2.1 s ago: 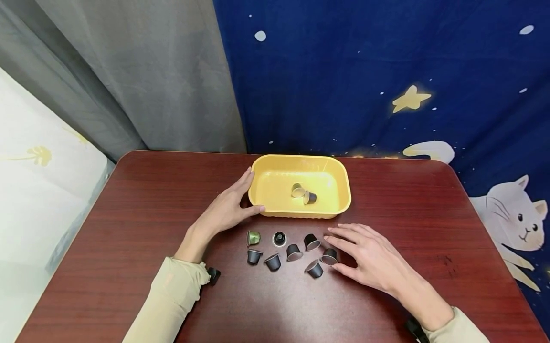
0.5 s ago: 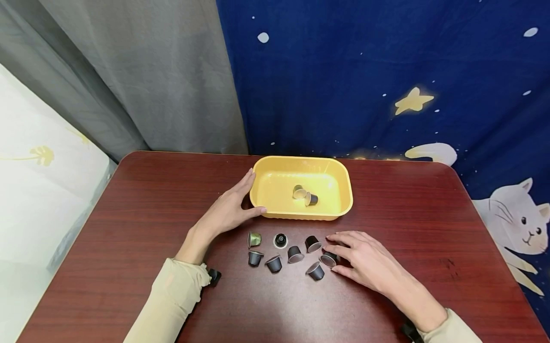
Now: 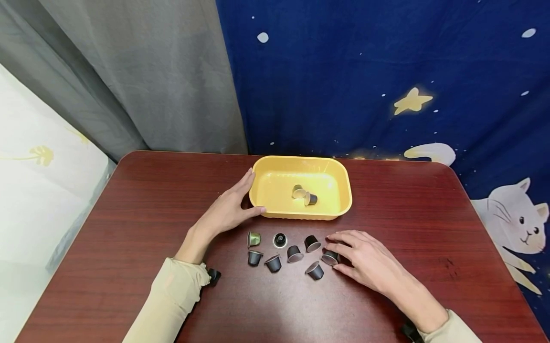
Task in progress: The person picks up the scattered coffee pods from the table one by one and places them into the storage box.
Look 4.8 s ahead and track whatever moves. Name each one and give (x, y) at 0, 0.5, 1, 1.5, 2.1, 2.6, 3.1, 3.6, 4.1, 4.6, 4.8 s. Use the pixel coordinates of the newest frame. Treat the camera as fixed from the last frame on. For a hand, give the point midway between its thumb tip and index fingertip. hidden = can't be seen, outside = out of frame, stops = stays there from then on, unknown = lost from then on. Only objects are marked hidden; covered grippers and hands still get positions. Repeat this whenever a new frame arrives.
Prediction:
black coffee pod: (330, 257) (331, 254) (333, 246) (335, 242) (335, 234) (335, 225) (337, 215) (336, 210) (334, 207) (334, 199) (333, 198)
right hand: (325, 258) (326, 254) (328, 246) (330, 241) (331, 233) (331, 225) (333, 216) (333, 212) (330, 211) (331, 203) (330, 200)

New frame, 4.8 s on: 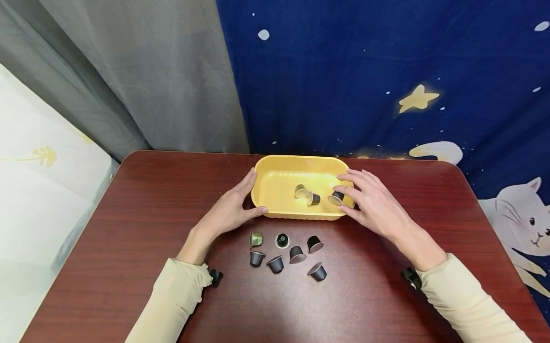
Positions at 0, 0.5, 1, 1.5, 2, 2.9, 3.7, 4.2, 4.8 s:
black coffee pod: (336, 198) (333, 197) (328, 195) (325, 193) (323, 191) (318, 190) (319, 191) (322, 196) (322, 196)
right hand: (333, 200) (329, 198) (324, 195) (321, 193) (319, 191) (314, 189) stops

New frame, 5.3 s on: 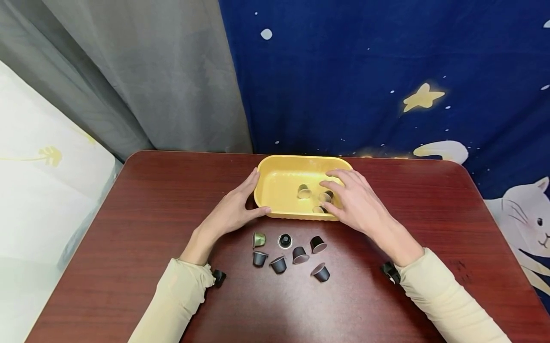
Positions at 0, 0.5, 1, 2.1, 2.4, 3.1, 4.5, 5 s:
right hand: (317, 194) (318, 202) (320, 209) (320, 233) (319, 240) (318, 252) (314, 249) (311, 251)

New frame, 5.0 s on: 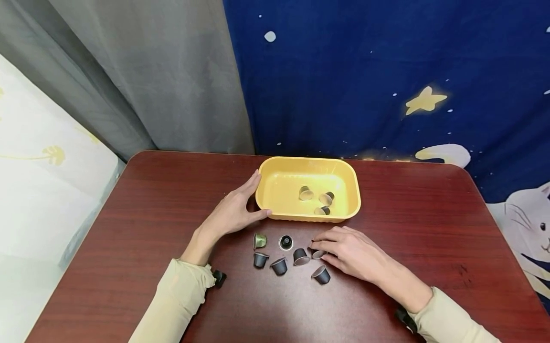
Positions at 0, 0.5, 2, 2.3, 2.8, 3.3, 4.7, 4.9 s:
black coffee pod: (316, 252) (317, 253) (325, 234) (326, 226) (328, 217) (328, 209) (323, 198) (322, 197)
right hand: (312, 253) (311, 254) (318, 235) (318, 227) (321, 218) (321, 211) (316, 199) (314, 199)

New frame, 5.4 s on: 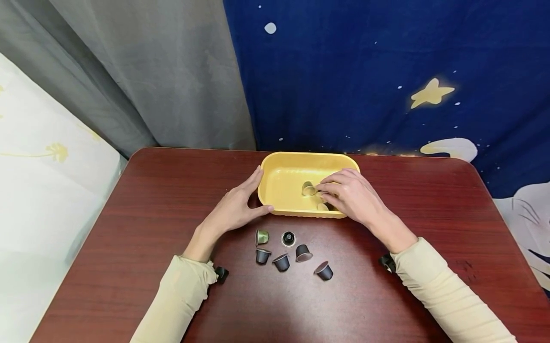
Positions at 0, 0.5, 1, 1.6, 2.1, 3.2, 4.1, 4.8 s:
right hand: (314, 193) (314, 194) (314, 194) (315, 195) (315, 193) (318, 202) (320, 216) (318, 233)

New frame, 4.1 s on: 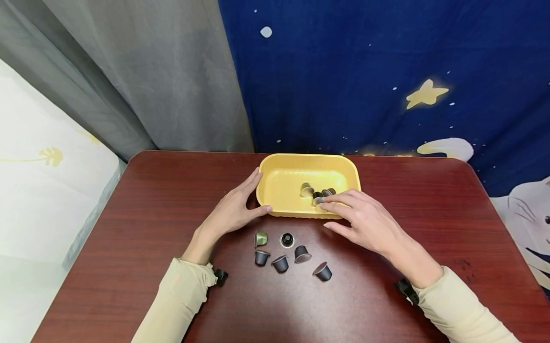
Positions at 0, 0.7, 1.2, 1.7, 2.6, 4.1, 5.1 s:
right hand: (317, 217) (316, 233) (316, 243) (318, 252) (319, 266) (315, 277) (314, 277)

